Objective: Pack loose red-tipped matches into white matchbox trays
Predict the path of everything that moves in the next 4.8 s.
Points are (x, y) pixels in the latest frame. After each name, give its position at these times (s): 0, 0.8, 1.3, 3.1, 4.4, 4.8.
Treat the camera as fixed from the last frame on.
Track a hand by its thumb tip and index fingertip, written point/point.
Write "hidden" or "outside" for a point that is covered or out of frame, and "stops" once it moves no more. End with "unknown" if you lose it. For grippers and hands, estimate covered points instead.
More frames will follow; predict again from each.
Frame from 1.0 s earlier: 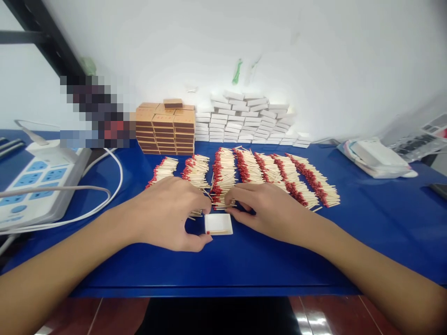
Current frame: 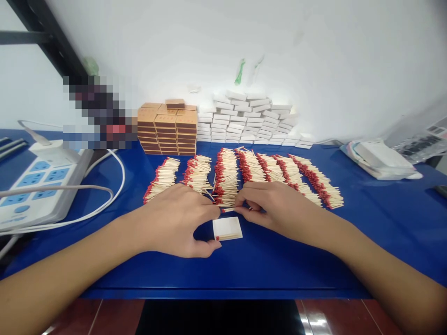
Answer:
white matchbox tray: (227, 228) (226, 217) (227, 223) (225, 230) (225, 230) (230, 220)
small bunch of red-tipped matches: (228, 210) (229, 219) (227, 226) hidden hidden hidden
red-tipped match: hidden hidden hidden hidden (226, 208) (235, 194)
left hand: (214, 238)/(208, 225) (218, 224)/(204, 217) (218, 230)/(205, 222) unknown
right hand: (241, 208)/(242, 212) (240, 215)/(240, 220) (238, 222)/(238, 228) (239, 206)/(237, 211) (248, 201)/(248, 205) (248, 193)/(250, 199)

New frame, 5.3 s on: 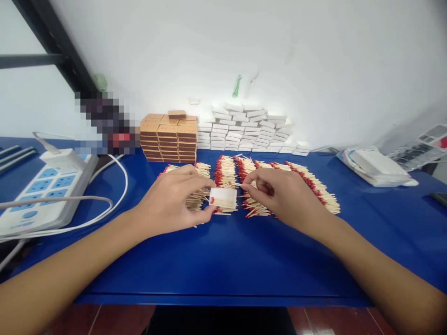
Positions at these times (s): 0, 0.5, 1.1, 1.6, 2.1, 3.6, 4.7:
white matchbox tray: (223, 198) (218, 184) (216, 182) (213, 178) (214, 180) stops
red-tipped match: (236, 184) (215, 157) (222, 173) (227, 169) (228, 173) (224, 171) (222, 175)
left hand: (213, 202)/(215, 189) (207, 191)/(209, 174) (207, 189)/(210, 172) (206, 184)/(206, 169) (206, 187)/(208, 171) (206, 187)/(210, 169) (208, 188)/(213, 173)
right hand: (247, 185)/(249, 191) (222, 161)/(224, 168) (230, 173)/(229, 177) (234, 168)/(233, 174) (233, 170)/(233, 175) (233, 172)/(233, 178) (231, 174)/(231, 179)

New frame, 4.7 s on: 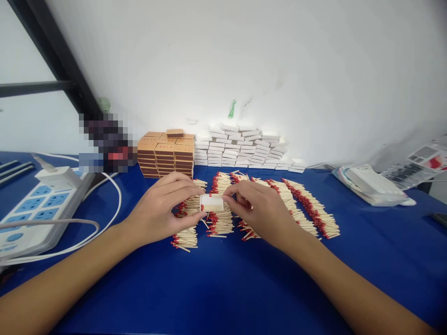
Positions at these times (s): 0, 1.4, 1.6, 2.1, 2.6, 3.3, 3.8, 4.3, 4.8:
white matchbox tray: (212, 203) (213, 204) (212, 204) (212, 204) (214, 208) (209, 193) stops
red-tipped match: (218, 196) (216, 199) (217, 198) (216, 200) (213, 205) hidden hidden hidden hidden
left hand: (204, 209)/(209, 194) (205, 212)/(208, 196) (205, 211)/(208, 196) (205, 211)/(209, 195) (208, 215)/(212, 200) (203, 202)/(202, 188) stops
right hand: (227, 195)/(227, 200) (224, 199)/(224, 200) (225, 197)/(225, 201) (224, 198)/(225, 201) (223, 205)/(224, 209) (228, 222)/(231, 224) (229, 219)/(231, 226) (228, 216)/(232, 223) (229, 216)/(233, 220)

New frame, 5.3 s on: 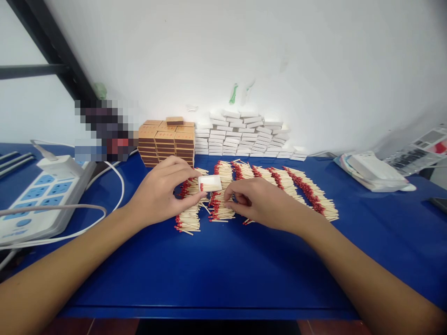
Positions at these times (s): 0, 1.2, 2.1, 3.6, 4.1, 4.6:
small bunch of red-tipped matches: hidden (218, 221) (219, 221) (218, 226) (217, 226) (218, 210)
right hand: (229, 203)/(230, 207) (232, 222)/(231, 228) (233, 221)/(229, 229) (232, 220)/(237, 229) (231, 224)/(234, 230) (231, 209)/(230, 213)

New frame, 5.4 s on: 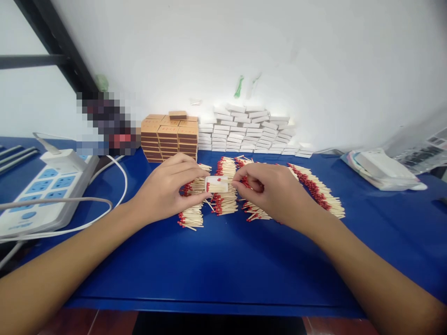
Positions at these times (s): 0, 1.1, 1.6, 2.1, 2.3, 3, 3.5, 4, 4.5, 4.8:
white matchbox tray: (217, 184) (217, 183) (215, 179) (216, 181) (216, 182) (220, 196) (220, 192) (216, 182) stops
small bunch of red-tipped matches: (226, 181) (217, 186) hidden hidden hidden hidden hidden hidden hidden hidden
red-tipped match: hidden hidden (226, 218) (226, 221) (226, 222) (223, 194) (221, 192) hidden hidden hidden
left hand: (209, 193)/(212, 176) (212, 193)/(212, 177) (210, 188)/(209, 173) (210, 190)/(209, 174) (210, 191)/(210, 175) (217, 207)/(219, 190) (216, 202)/(217, 184) (212, 190)/(210, 174) stops
right hand: (237, 182)/(240, 188) (234, 191)/(231, 195) (239, 214)/(234, 224) (243, 218)/(241, 226) (242, 220)/(241, 225) (232, 194)/(230, 198) (234, 192)/(231, 197) (242, 214)/(236, 222) (236, 213)/(227, 220) (237, 214)/(231, 222)

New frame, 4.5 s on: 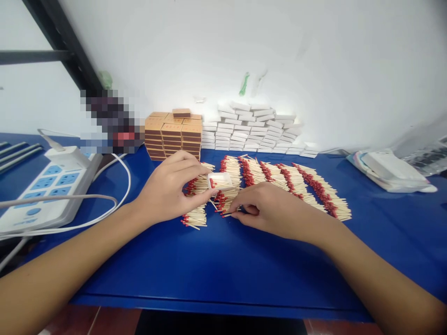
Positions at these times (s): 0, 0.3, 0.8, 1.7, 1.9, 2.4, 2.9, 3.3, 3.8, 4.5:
pair of red-tipped matches: (229, 215) (229, 215) (245, 255) (245, 255) (245, 265) (248, 269) (241, 277) (235, 202) (223, 185) (224, 183)
left hand: (216, 191)/(215, 175) (215, 192)/(216, 175) (216, 193)/(215, 179) (218, 196)/(216, 180) (220, 199)/(217, 182) (220, 200)/(216, 181) (220, 199)/(217, 182) (218, 197)/(216, 180) (219, 194)/(216, 178) (217, 192)/(217, 176)
right hand: (240, 213)/(231, 220) (241, 214)/(235, 222) (242, 215)/(244, 220) (256, 265)/(253, 255) (252, 265)/(256, 260) (263, 255)/(269, 270) (248, 265)/(252, 273) (243, 201)/(245, 209) (232, 187)/(236, 190) (237, 196)/(235, 199)

